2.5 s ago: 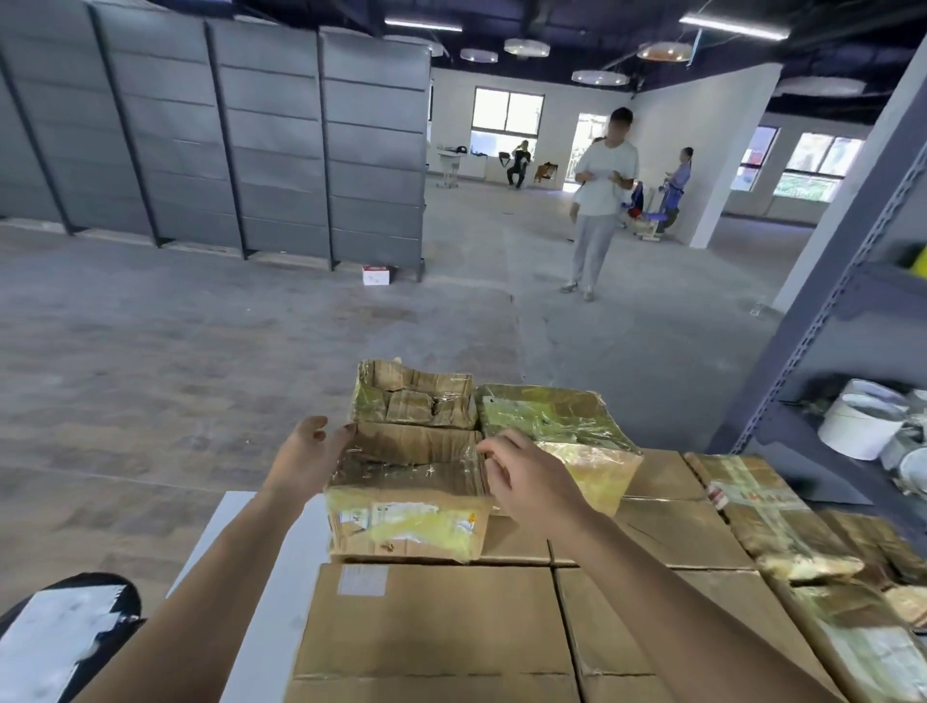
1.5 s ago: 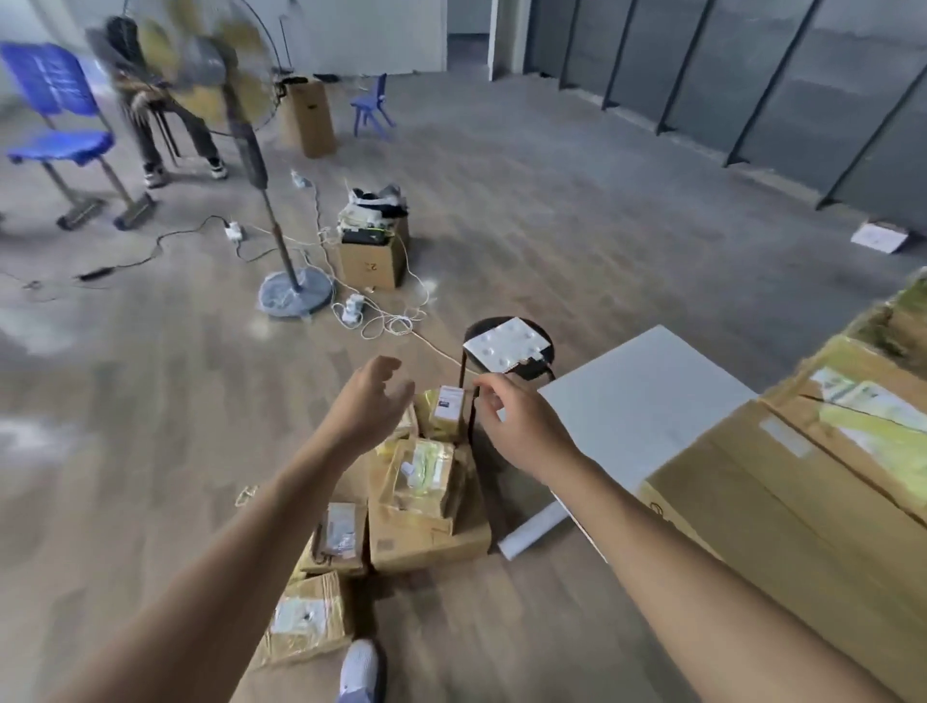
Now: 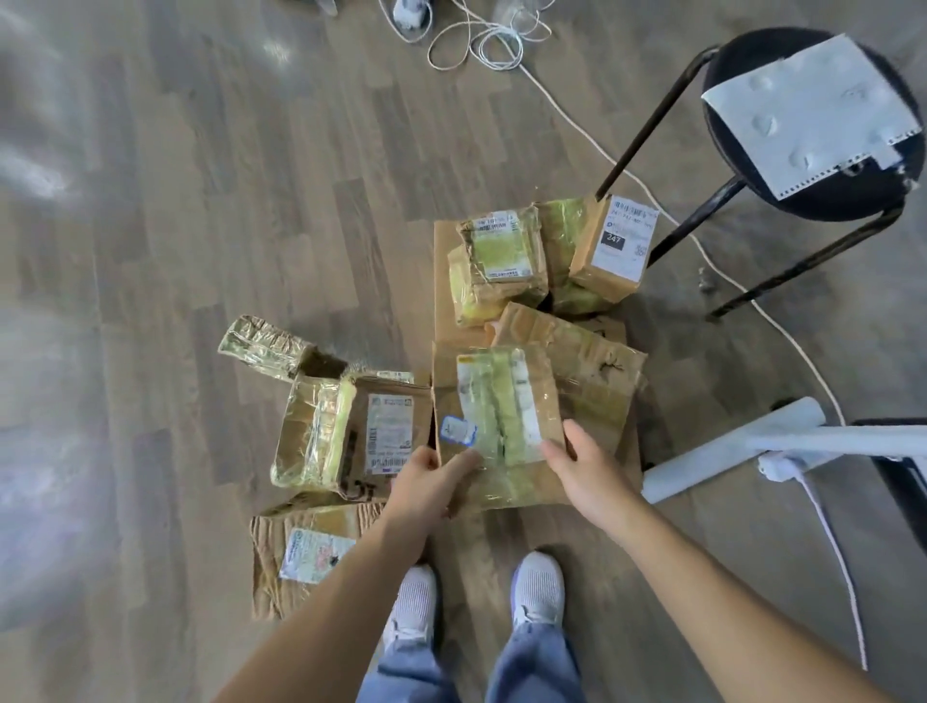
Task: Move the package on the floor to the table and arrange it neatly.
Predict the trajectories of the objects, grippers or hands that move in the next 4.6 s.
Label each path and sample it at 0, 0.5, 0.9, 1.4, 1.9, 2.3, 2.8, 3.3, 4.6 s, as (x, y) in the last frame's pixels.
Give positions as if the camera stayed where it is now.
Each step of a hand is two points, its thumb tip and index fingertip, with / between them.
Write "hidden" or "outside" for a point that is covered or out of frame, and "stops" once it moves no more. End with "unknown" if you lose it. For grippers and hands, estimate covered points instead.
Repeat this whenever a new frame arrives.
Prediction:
small green-taped box with blue sticker: (504, 413) (382, 417) (408, 420) (404, 415) (404, 415) (404, 415) (404, 415) hidden hidden
wide printed cardboard box with yellow-green label: (579, 371) (555, 389) (552, 394) (554, 393) (574, 353) (637, 183) hidden hidden hidden
left hand: (479, 457)/(462, 465) (369, 447)/(360, 453) (379, 442)/(371, 432) (500, 416)/(501, 399) (522, 420)/(505, 366) unknown
right hand: (545, 435)/(546, 435) (578, 432)/(591, 418) (586, 444)/(626, 431) (603, 451)/(617, 443) (720, 426)/(725, 392) unknown

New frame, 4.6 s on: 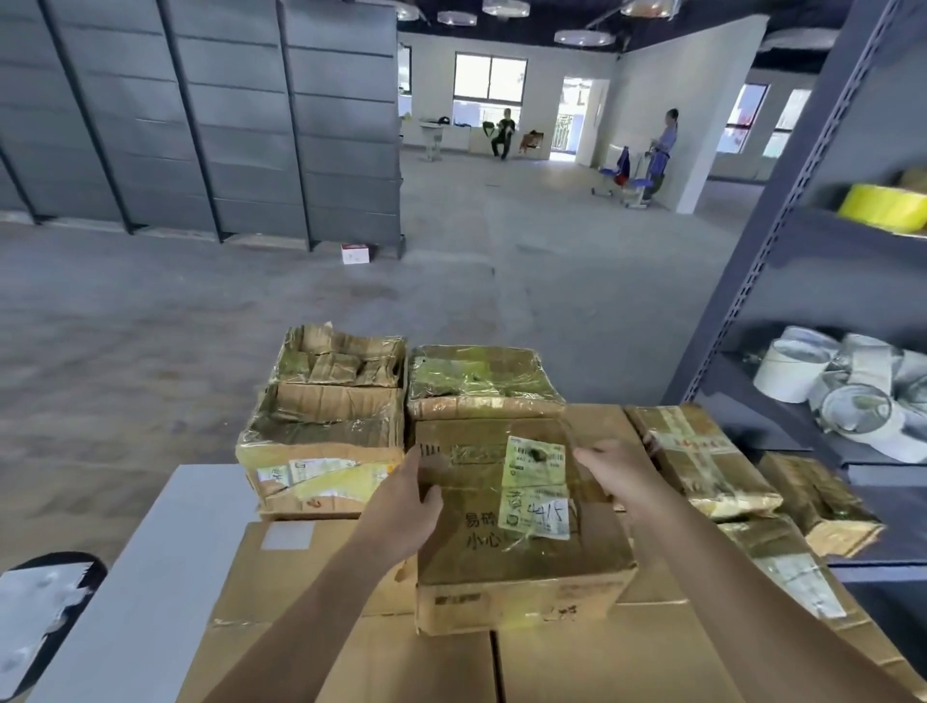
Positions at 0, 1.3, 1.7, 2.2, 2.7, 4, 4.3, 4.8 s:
wide printed cardboard box with yellow-green label: (514, 515) (486, 509) (478, 518) (468, 519) (572, 548) (618, 449) (624, 444) (612, 421)
left hand: (438, 482)/(425, 441) (419, 432)/(422, 422) (452, 450)/(454, 435) (409, 545)/(409, 540) (504, 579)/(512, 604) (578, 418)/(567, 380) (592, 481)/(570, 391) (601, 442)/(564, 390)
right hand: (579, 447)/(596, 469) (567, 433)/(568, 420) (544, 451)/(536, 443) (573, 471)/(561, 469) (664, 497)/(648, 495) (707, 404)/(707, 396) (708, 401)/(703, 388) (685, 377)/(678, 372)

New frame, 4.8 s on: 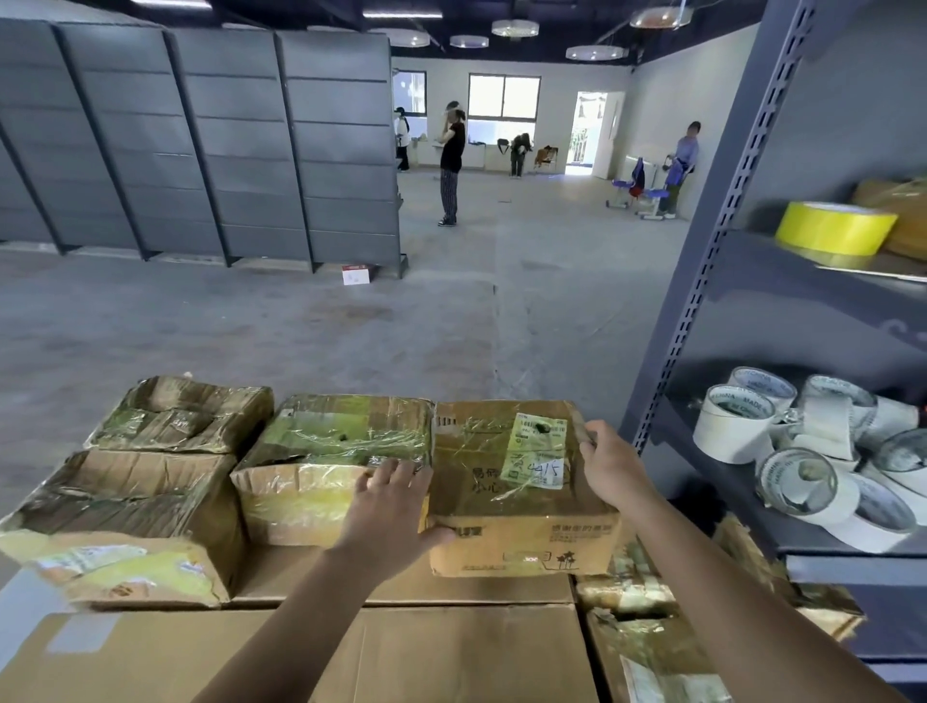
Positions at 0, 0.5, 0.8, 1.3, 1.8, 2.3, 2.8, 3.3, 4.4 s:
wide printed cardboard box with yellow-green label: (519, 483) (500, 488) (502, 484) (502, 485) (502, 485) (502, 485) (502, 485) hidden hidden
left hand: (457, 526)/(429, 457) (444, 546)/(415, 487) (452, 531)/(416, 487) (438, 524)/(428, 460) (446, 518)/(438, 457) (421, 539)/(405, 480) outside unknown
right hand: (584, 438)/(583, 429) (570, 462)/(572, 444) (584, 457)/(583, 422) (656, 439)/(643, 423) (598, 458)/(598, 453) (503, 455)/(489, 436) outside unknown

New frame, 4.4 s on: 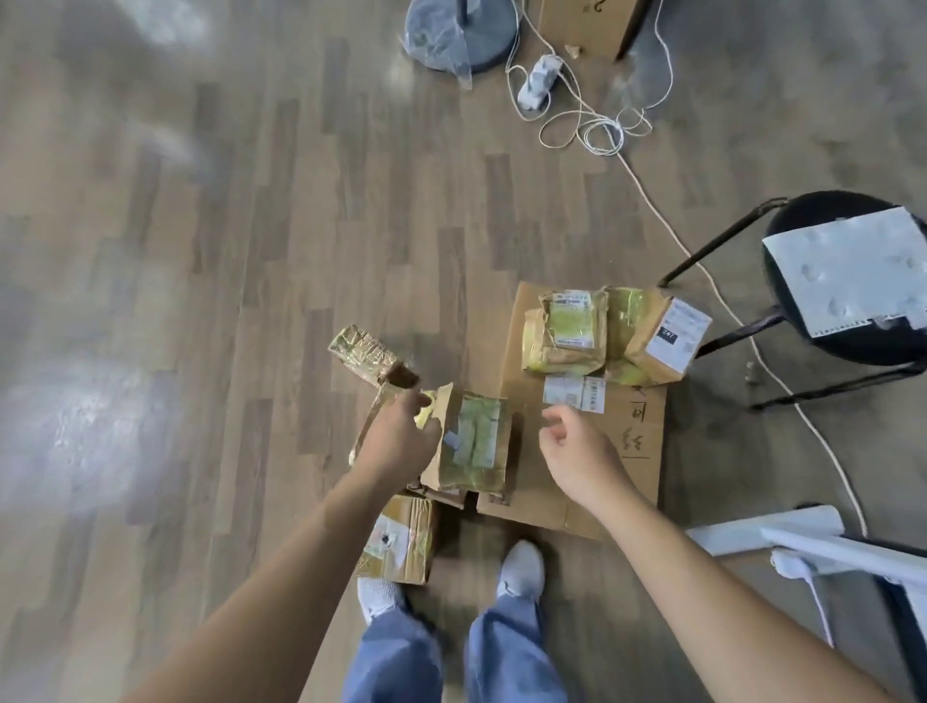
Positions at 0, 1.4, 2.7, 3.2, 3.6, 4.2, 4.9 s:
small green-taped box with blue sticker: (471, 441) (531, 450) (532, 445) (532, 445) (532, 445) (532, 445) hidden
taped box with white label and pink sticker: hidden (445, 442) (420, 405) (423, 434) (423, 434) (423, 434) hidden
crumpled brown box with torn white label: (395, 539) (395, 539) (395, 539) (395, 539) (370, 543) (365, 688) hidden
left hand: (431, 418)/(426, 395) (424, 440)/(416, 435) (373, 407)/(378, 393) (358, 469)/(363, 449) (334, 528)/(335, 516) (268, 596)/(294, 587) unknown
right hand: (548, 425)/(543, 410) (550, 460)/(578, 437) (440, 422)/(447, 410) (452, 488)/(452, 489) (412, 518)/(427, 528) (504, 645)/(490, 655) unknown

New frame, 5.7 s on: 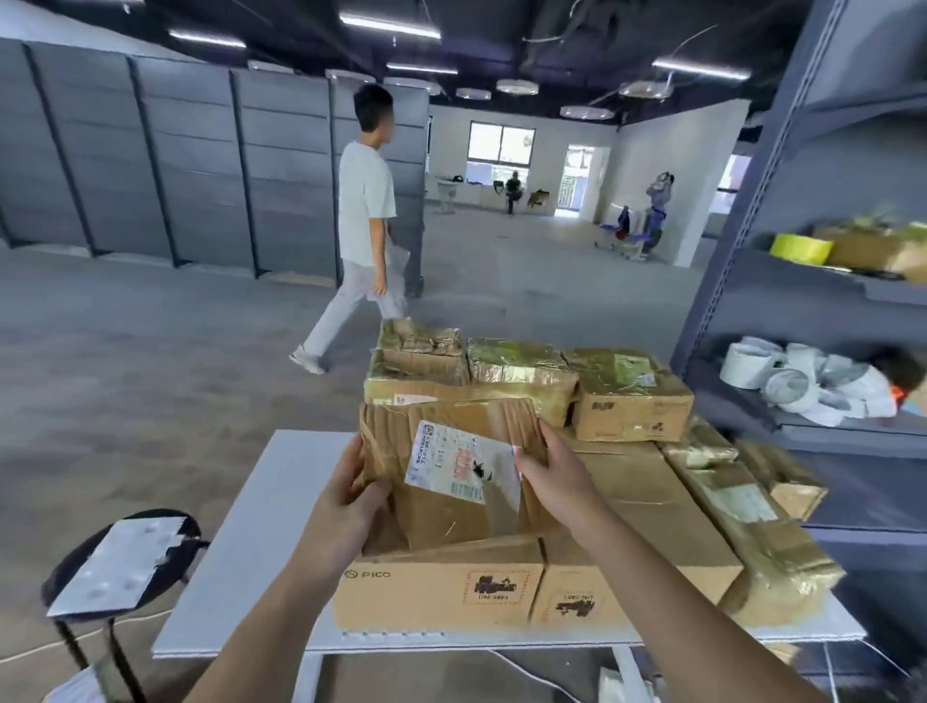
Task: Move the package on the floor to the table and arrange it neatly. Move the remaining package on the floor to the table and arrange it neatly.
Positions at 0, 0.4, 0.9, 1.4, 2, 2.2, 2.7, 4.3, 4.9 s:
crumpled brown box with torn white label: (452, 471) (459, 442) (451, 411) (439, 428) (418, 428) (414, 425) (417, 424) (665, 457) (682, 424)
left hand: (389, 471)/(384, 427) (404, 425)/(395, 406) (366, 388)/(368, 392) (345, 380)/(354, 402) (355, 398)/(357, 405) (374, 390)/(376, 386) (382, 384)/(378, 371) unknown
right hand: (522, 445)/(524, 415) (509, 422)/(525, 405) (496, 376)/(493, 373) (482, 376)/(492, 392) (487, 392)/(488, 397) (478, 404)/(482, 412) (464, 393)/(479, 380) (739, 445)/(733, 458) (723, 456)/(712, 471)

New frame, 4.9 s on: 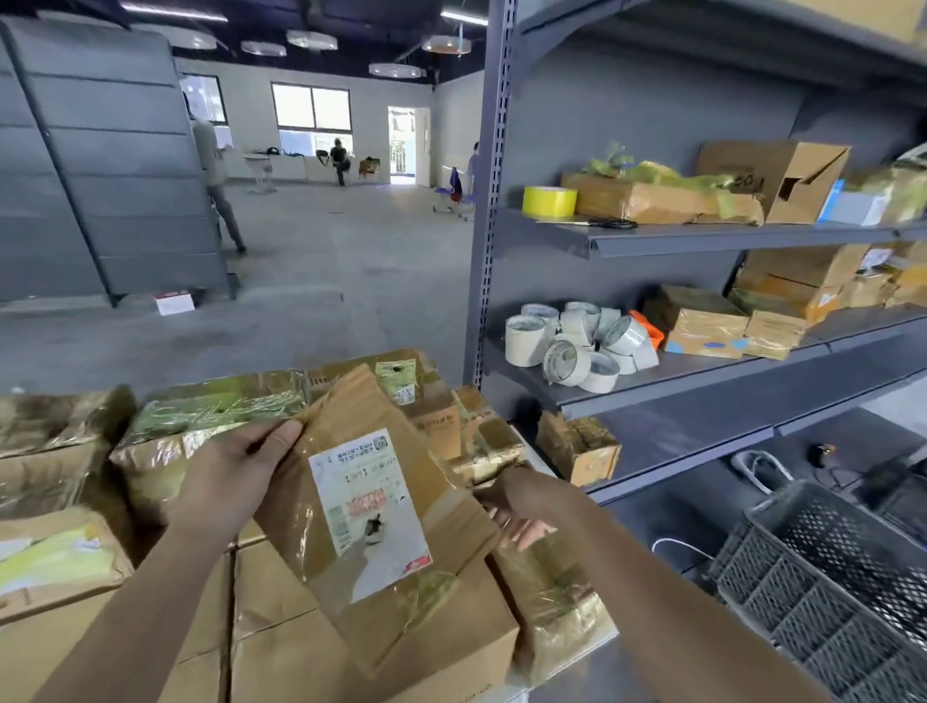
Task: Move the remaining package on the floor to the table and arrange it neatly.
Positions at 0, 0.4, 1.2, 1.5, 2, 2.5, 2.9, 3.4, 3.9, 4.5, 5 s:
crumpled brown box with torn white label: (371, 510) (381, 512) (421, 528) (370, 523) (292, 554) (202, 539) (200, 537) (173, 585) outside outside outside
left hand: (294, 419)/(304, 420) (323, 410)/(322, 430) (368, 490)/(357, 507) (286, 519)/(307, 520) (172, 524)/(193, 536) (105, 532)/(117, 504) (120, 510)/(100, 490) (44, 539)/(20, 588) outside outside outside
right hand: (475, 494)/(472, 510) (470, 452)/(467, 476) (453, 459)/(447, 447) (406, 438)/(396, 443) (349, 464)/(339, 457) (266, 473)/(259, 438) (256, 452)/(275, 414) (250, 464)/(299, 476) (70, 580)/(128, 533) (23, 570)/(95, 526) outside/(10, 561)

